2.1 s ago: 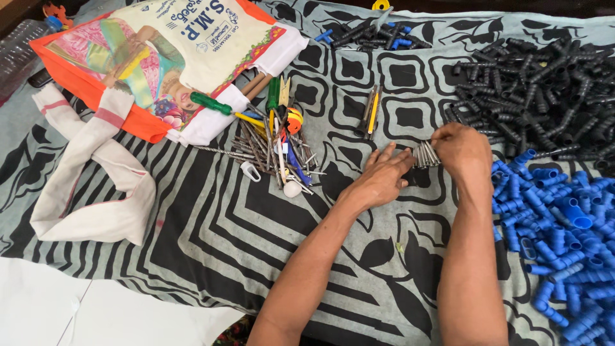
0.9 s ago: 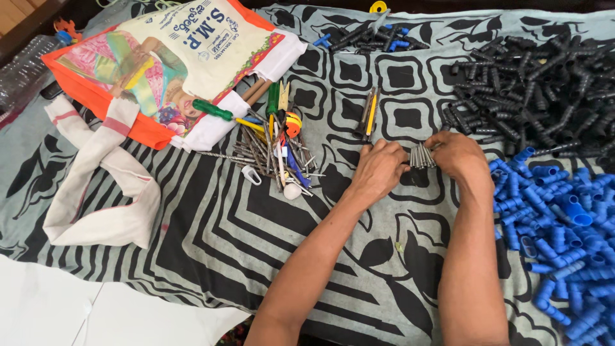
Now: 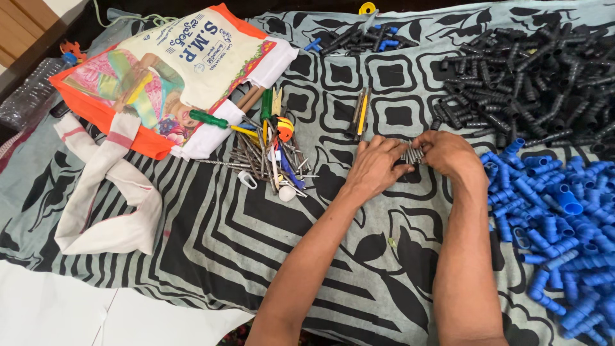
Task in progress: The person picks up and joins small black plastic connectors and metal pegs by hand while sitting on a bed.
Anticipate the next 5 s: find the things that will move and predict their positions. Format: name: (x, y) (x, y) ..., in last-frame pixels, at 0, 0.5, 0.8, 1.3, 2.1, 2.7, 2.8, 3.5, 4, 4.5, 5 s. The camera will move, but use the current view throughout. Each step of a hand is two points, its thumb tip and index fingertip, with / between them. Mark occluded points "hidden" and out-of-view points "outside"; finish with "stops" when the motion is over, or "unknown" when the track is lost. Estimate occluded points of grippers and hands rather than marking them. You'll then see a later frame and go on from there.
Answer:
left hand: (411, 171)/(405, 145) (402, 165)/(408, 145) (398, 163)/(405, 150) (404, 164)/(407, 152) (400, 165)/(409, 153) (396, 170)/(407, 155) (399, 169)/(407, 155) (395, 169)/(406, 149) (345, 167)/(350, 161) (302, 159)/(306, 157) (306, 159)/(313, 153)
right hand: (429, 158)/(419, 147) (428, 142)/(420, 137) (427, 144)/(415, 131) (423, 149)/(414, 138) (424, 147)/(415, 138) (412, 150)/(413, 140) (409, 151)/(413, 140) (415, 145)/(412, 138) (356, 161)/(347, 156) (308, 183)/(308, 176) (310, 181)/(310, 171)

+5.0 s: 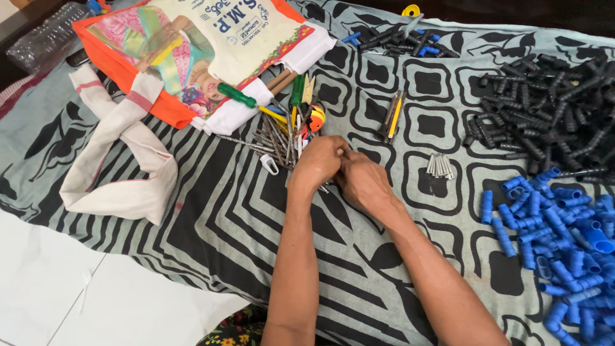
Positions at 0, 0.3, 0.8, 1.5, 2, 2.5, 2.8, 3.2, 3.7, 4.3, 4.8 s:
left hand: (338, 152)/(346, 147) (346, 158)/(351, 154) (367, 177)/(367, 170) (371, 184)/(372, 174) (389, 178)/(397, 166) (414, 190)/(433, 147) (413, 189)/(432, 155) (410, 189)/(432, 156) (410, 187)/(430, 146) (373, 166)/(387, 152) (321, 132)/(325, 127)
right hand: (340, 175)/(340, 164) (365, 172)/(362, 167) (376, 167)/(371, 161) (378, 178)/(382, 169) (399, 169)/(403, 158) (431, 160)/(439, 150) (438, 158)/(446, 148) (440, 159)/(440, 150) (434, 159)/(430, 151) (386, 164)/(387, 153) (342, 179)/(337, 165)

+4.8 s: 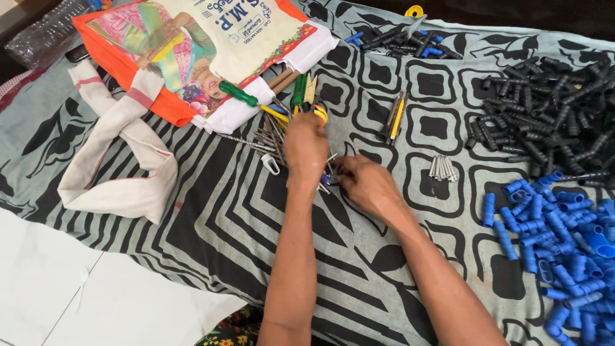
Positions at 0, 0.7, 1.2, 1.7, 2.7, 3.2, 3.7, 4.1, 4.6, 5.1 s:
white pencil: (313, 154) (330, 158) (329, 145) (341, 120) (361, 137) (410, 118) (405, 115) stops
left hand: (321, 131)/(325, 125) (324, 134)/(315, 131) (311, 126)/(311, 116) (346, 128)/(343, 110) (351, 146)/(366, 132) (378, 152)/(391, 128) (390, 171)/(398, 143) (377, 149)/(381, 129) (299, 121)/(301, 112) (314, 133)/(307, 133)
right hand: (342, 178)/(337, 164) (340, 161)/(334, 161) (347, 165)/(339, 160) (348, 166)/(344, 161) (361, 152)/(359, 157) (402, 141)/(403, 139) (398, 143)/(401, 131) (394, 149)/(398, 138) (392, 148)/(395, 139) (377, 152)/(377, 147)

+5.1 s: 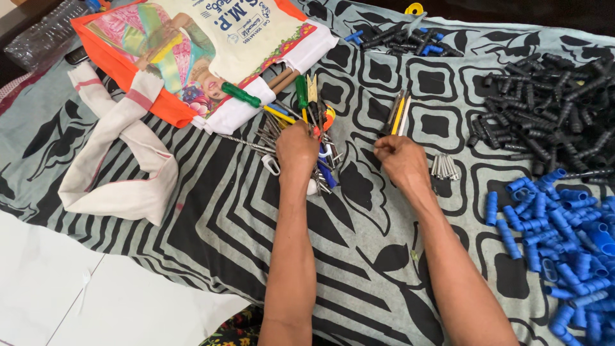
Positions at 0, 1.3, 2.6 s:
green-handled screwdriver with yellow shaft: (305, 115) (321, 123) (419, 96)
left hand: (314, 134)/(308, 134) (334, 139)/(326, 120) (379, 139)/(383, 115)
right hand: (378, 152)/(378, 148) (345, 152)/(339, 151) (390, 127)/(386, 112)

